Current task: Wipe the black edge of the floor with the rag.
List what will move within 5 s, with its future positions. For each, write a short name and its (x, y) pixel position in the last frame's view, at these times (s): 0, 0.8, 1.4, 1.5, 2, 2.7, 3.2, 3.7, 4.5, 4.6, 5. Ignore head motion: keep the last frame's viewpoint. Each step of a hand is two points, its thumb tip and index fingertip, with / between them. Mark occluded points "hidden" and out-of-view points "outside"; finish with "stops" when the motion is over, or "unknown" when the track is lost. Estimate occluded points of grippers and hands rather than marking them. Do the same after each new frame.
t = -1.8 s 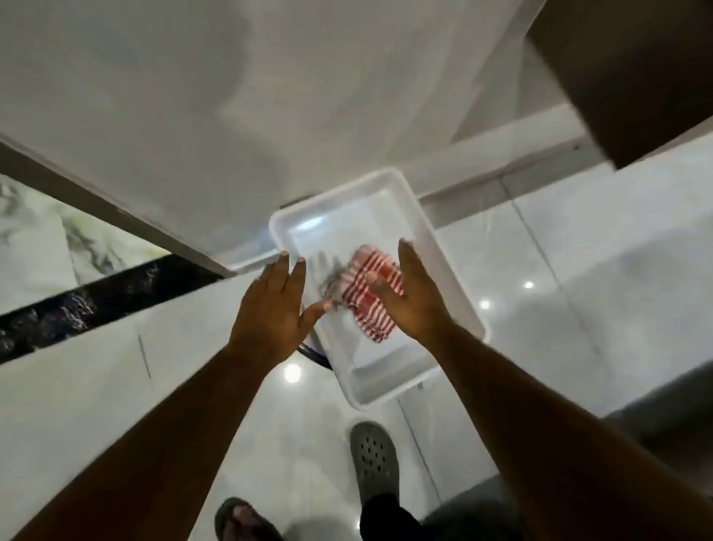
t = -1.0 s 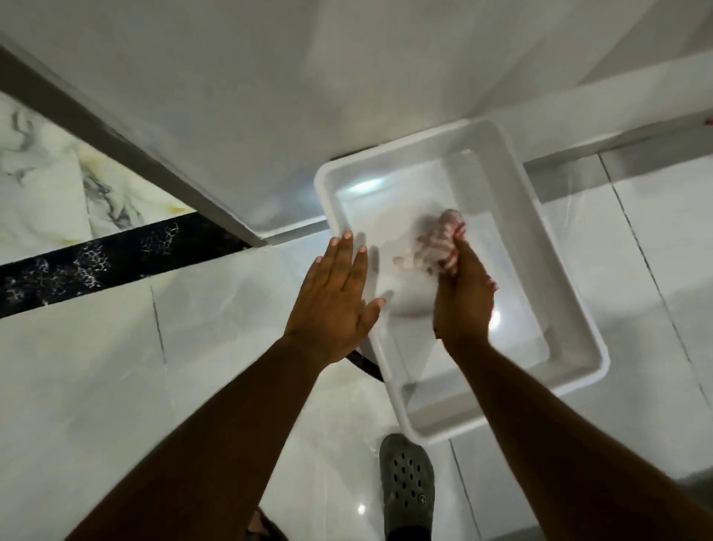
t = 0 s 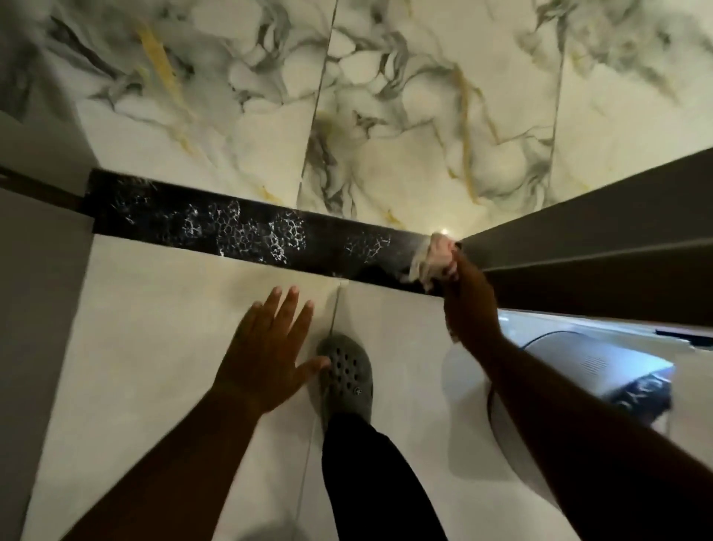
red and white striped rag: (440, 265) (414, 275) (404, 283) (402, 279) (405, 253) (392, 251) (409, 254) (386, 253) (328, 252) (336, 263) (314, 249)
left hand: (322, 353)/(307, 291) (292, 319)/(256, 284) (290, 317)/(254, 282) (290, 317)/(254, 282) (288, 316)/(254, 282) (288, 316)/(255, 279) (287, 317)/(253, 281) (247, 303)/(198, 279) (234, 301)/(169, 283) stops
right hand: (444, 268)/(438, 251) (402, 296)/(413, 271) (405, 289)/(407, 272) (402, 280)/(405, 263) (390, 250)/(408, 230) (375, 250)/(392, 230) (392, 248)/(417, 235) (369, 250)/(388, 231) (314, 265)/(317, 238) (324, 279)/(322, 254) (301, 263)/(303, 236)

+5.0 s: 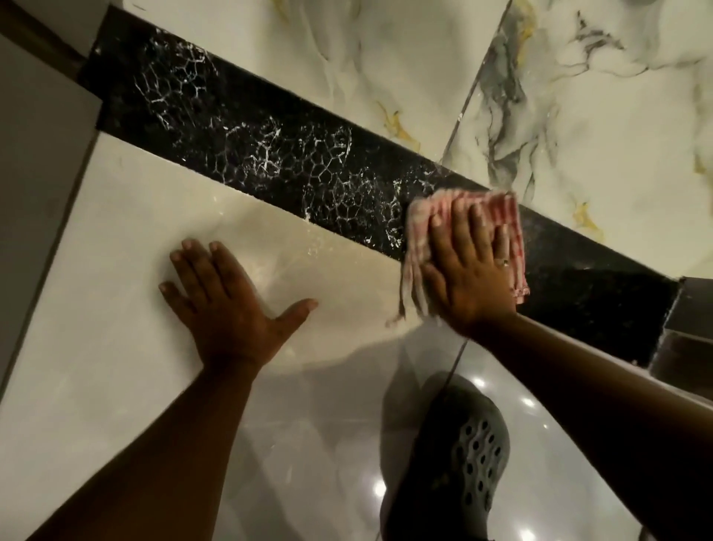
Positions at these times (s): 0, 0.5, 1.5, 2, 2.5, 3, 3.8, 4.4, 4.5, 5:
red and white striped rag: (465, 248) (459, 280) (561, 253) (518, 253) (409, 207) (334, 168) (347, 174) (279, 169) (225, 173) (209, 125)
left hand: (309, 296)/(213, 249) (306, 294)/(211, 246) (305, 295)/(213, 242) (305, 297)/(217, 242) (211, 306)/(98, 263) (202, 307)/(95, 259) (200, 308)/(97, 260) (202, 314)/(119, 260) (201, 314)/(120, 261) (206, 318)/(118, 257)
right hand: (430, 263)/(439, 217) (420, 301)/(428, 261) (528, 251)/(565, 219) (487, 258)/(513, 223) (374, 221)/(391, 174) (306, 202)/(306, 156) (306, 204)/(323, 156) (241, 205)/(251, 153) (192, 215)/(188, 163) (179, 167)/(177, 114)

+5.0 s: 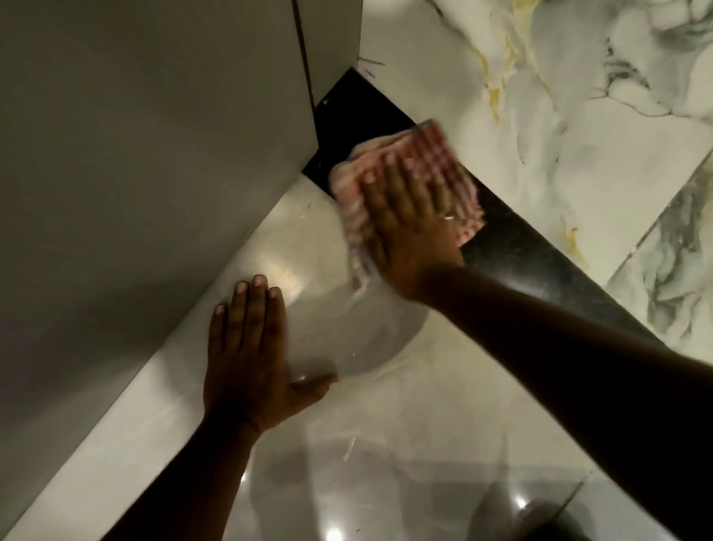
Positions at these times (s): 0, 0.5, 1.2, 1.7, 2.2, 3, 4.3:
red and white striped rag: (405, 195) (388, 126) (471, 279) (493, 378) (513, 264) (589, 384) outside
left hand: (329, 372)/(268, 288) (331, 371)/(267, 289) (329, 373)/(264, 287) (328, 363)/(265, 286) (306, 343)/(265, 286) (445, 386)/(386, 323) (610, 525)/(552, 413)
right hand: (366, 227)/(374, 174) (345, 152)/(361, 101) (424, 288)/(459, 245) (451, 419)/(446, 373) (474, 288)/(488, 241) (540, 386)/(574, 347) outside

